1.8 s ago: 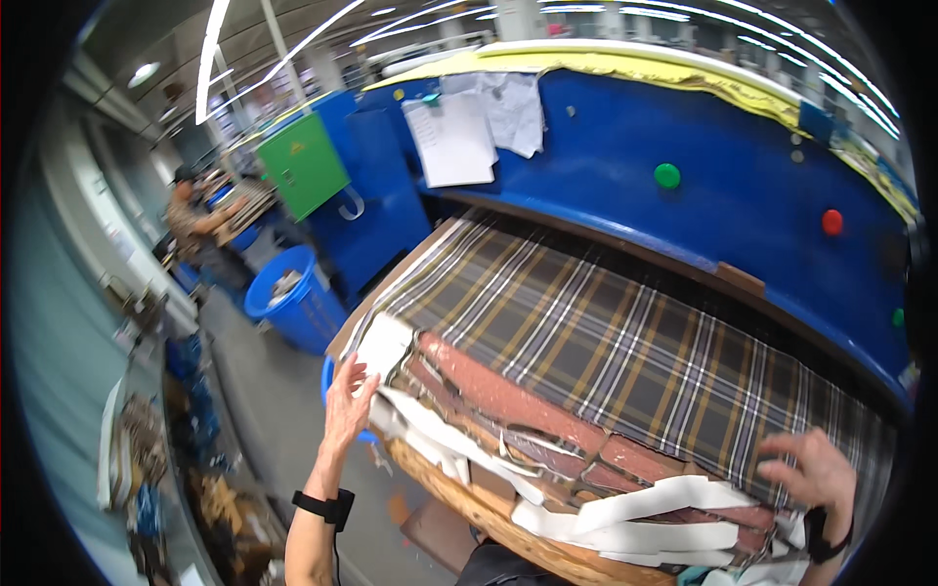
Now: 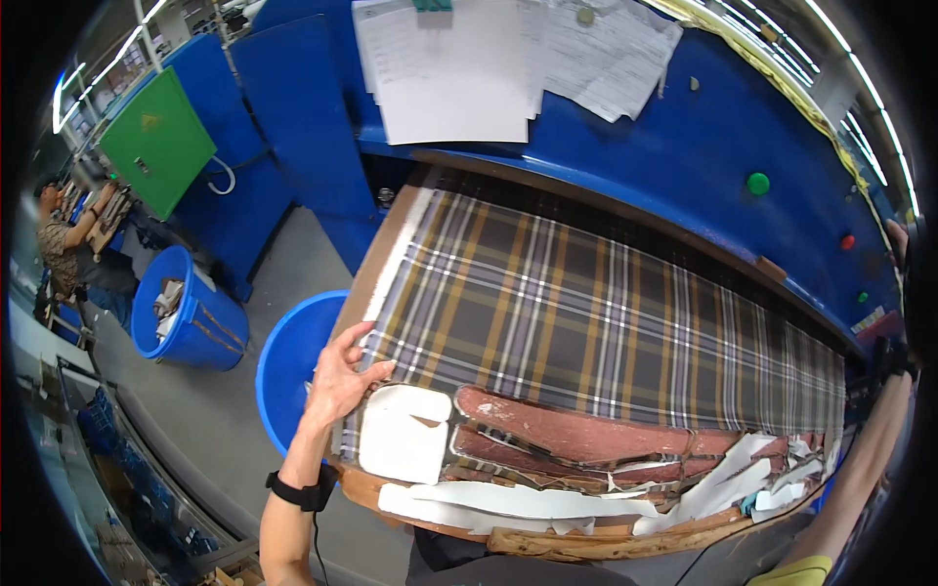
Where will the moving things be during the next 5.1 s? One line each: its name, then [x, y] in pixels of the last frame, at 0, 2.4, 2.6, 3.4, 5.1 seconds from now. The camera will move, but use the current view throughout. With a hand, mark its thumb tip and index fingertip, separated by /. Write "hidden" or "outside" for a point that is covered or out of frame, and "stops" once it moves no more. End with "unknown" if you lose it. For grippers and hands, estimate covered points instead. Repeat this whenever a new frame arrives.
long narrow blue cutting die: hidden hidden hidden [810, 262] [532, 379]
left hand: [392, 366]/[371, 324] [379, 371]/[358, 325] [373, 369]/[354, 325] stops

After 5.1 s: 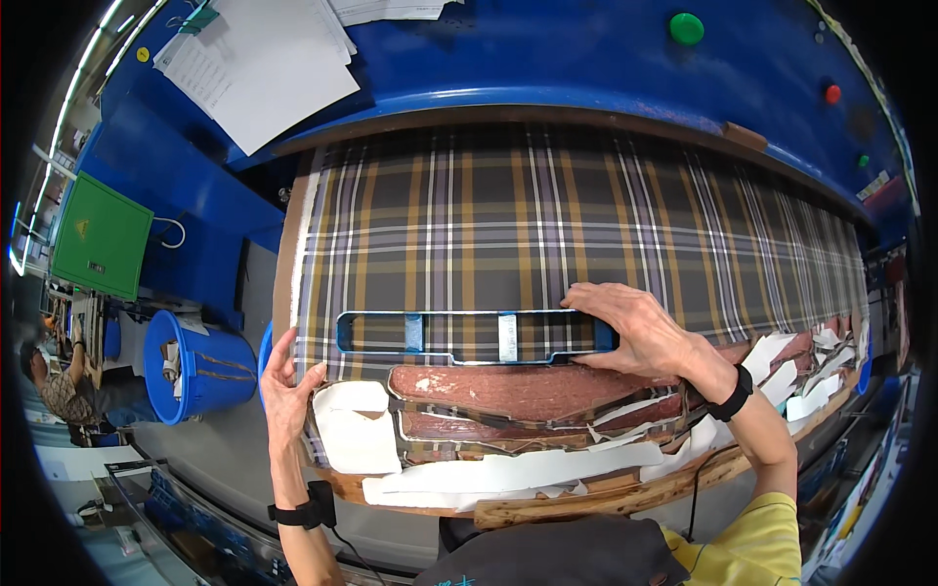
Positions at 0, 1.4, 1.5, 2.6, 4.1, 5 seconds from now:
long narrow blue cutting die: [476, 337] [441, 331] [440, 332] [797, 56] [458, 320] [583, 27]
left hand: [323, 367]/[297, 329] [325, 358]/[302, 328] [325, 359]/[301, 329] [320, 360]/[295, 331] [328, 347]/[302, 319] [316, 346]/[294, 322]
right hand: [584, 358]/[571, 300] [565, 353]/[550, 305] [563, 353]/[548, 305] [813, 241]/[849, 196] [601, 360]/[601, 302] [734, 200]/[788, 110]

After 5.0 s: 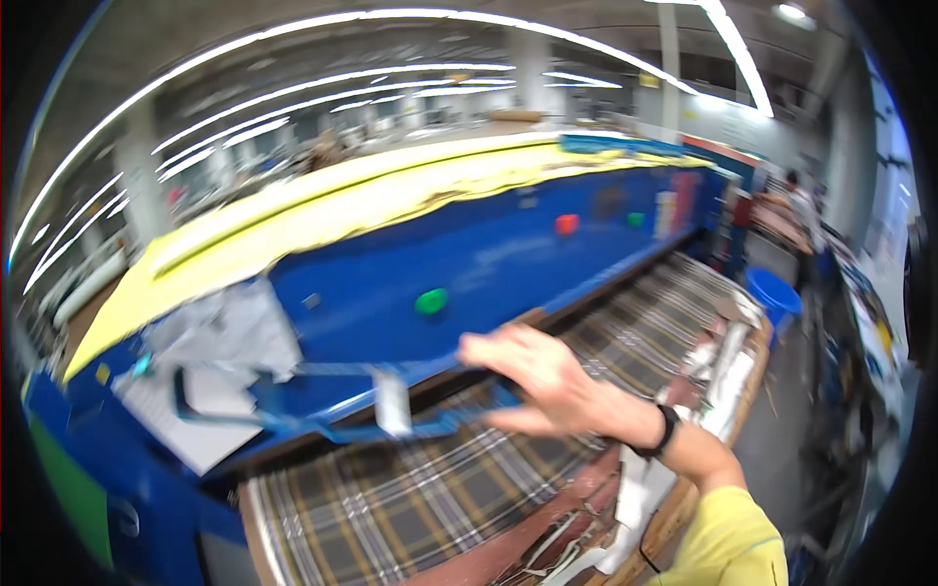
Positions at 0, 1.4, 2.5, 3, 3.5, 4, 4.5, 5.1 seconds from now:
long narrow blue cutting die: [344, 401] [343, 202] stops
small blue rectangular cutting die: hidden [661, 147] [659, 156] [533, 457] [476, 507] [481, 506] [369, 564] [328, 574]
right hand: [481, 411]/[468, 350] [704, 190]/[708, 187] [669, 180]/[673, 179] [567, 453]/[570, 441] [487, 494]/[505, 478] [466, 488]/[468, 478] [383, 541]/[374, 531] [332, 555]/[335, 546]

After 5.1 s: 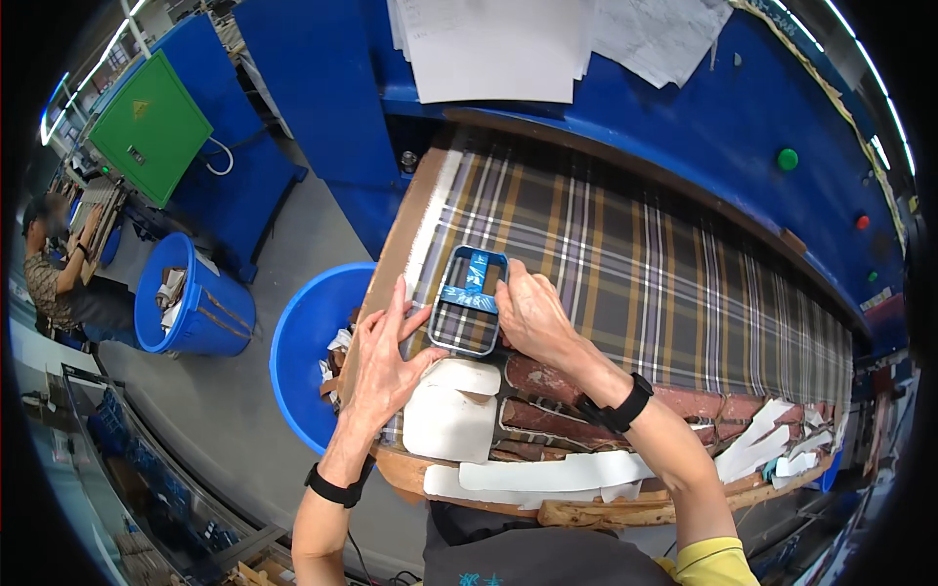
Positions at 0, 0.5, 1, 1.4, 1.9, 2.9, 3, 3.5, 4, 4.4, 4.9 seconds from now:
long narrow blue cutting die: [778, 31] [778, 31] [778, 31] [766, 16] [839, 86] [610, 346] [613, 347] [667, 352] [768, 384] [751, 380] [803, 367]
left hand: [447, 359]/[402, 277] [433, 361]/[435, 314] [427, 361]/[427, 321] [424, 363]/[425, 323] [424, 365]/[424, 321] [395, 352]/[402, 313] [412, 352]/[410, 314] [404, 345]/[403, 308] [359, 341]/[364, 300] [400, 364]/[376, 321] [463, 436]/[414, 406]
right hand: [496, 283]/[503, 274] [485, 293]/[497, 293] [651, 73]/[671, 49] [760, 15]/[779, 10] [812, 85]/[841, 86] [575, 378]/[619, 337] [576, 378]/[619, 338] [633, 381]/[677, 342] [758, 404]/[783, 372] [736, 401]/[756, 371] [790, 390]/[810, 361]

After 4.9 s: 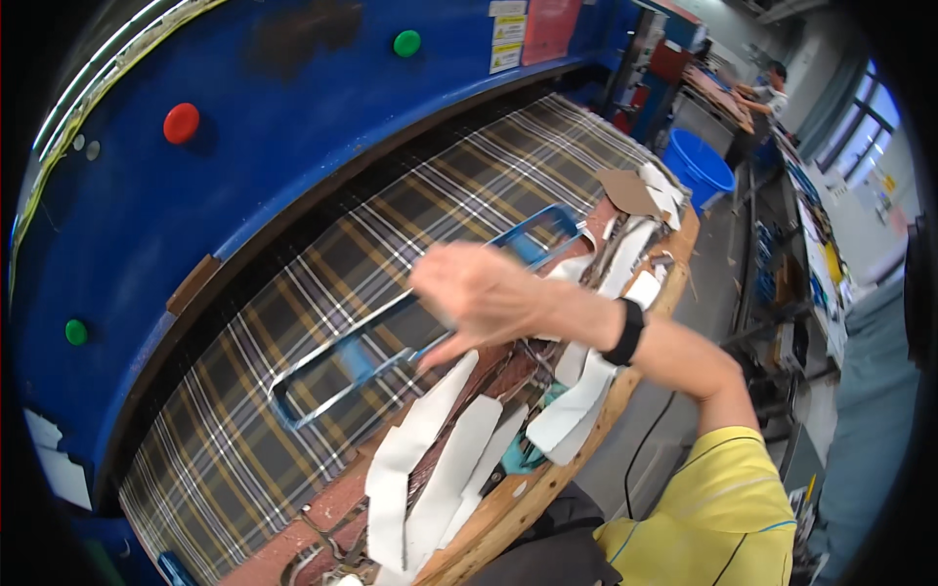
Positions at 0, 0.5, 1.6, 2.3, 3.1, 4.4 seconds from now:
long narrow blue cutting die: [425, 312] [554, 235] [544, 239] stops
left hand: outside outside outside [461, 533]/outside [608, 248]/[577, 207] [711, 263]/[700, 228]
right hand: [434, 366]/[429, 291] [562, 266]/[553, 218] [604, 90]/[604, 67] outside outside outside

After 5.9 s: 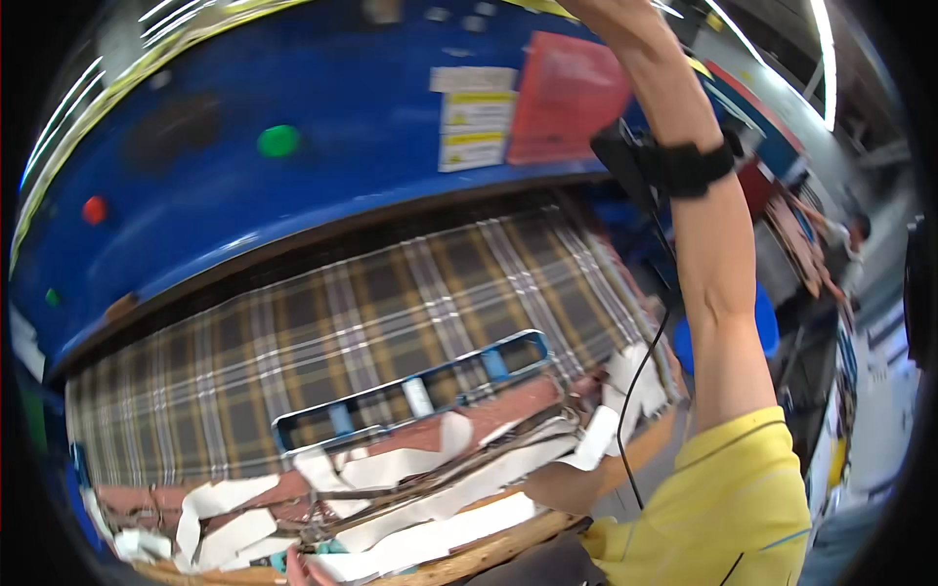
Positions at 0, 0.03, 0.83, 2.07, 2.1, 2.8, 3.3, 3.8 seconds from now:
long narrow blue cutting die: [412, 393] [412, 393] [412, 393] [412, 393] [412, 393] [412, 393] [412, 393] [398, 375]
large blue cross-braced cutting die: hidden hidden [567, 318] [602, 235] [603, 207] outside outside outside
left hand: [306, 573]/[289, 561] [306, 574]/[289, 562] [296, 567]/[274, 555] [297, 564]/[279, 551] [299, 565]/[281, 552] [302, 546]/[282, 525] [307, 568]/[286, 546] [339, 570]/[314, 556]
right hand: outside outside [612, 352]/[602, 302] [646, 286]/[647, 217] [649, 265]/[654, 192] [303, 20]/outside [470, 400]/[445, 331] [461, 402]/[444, 350]

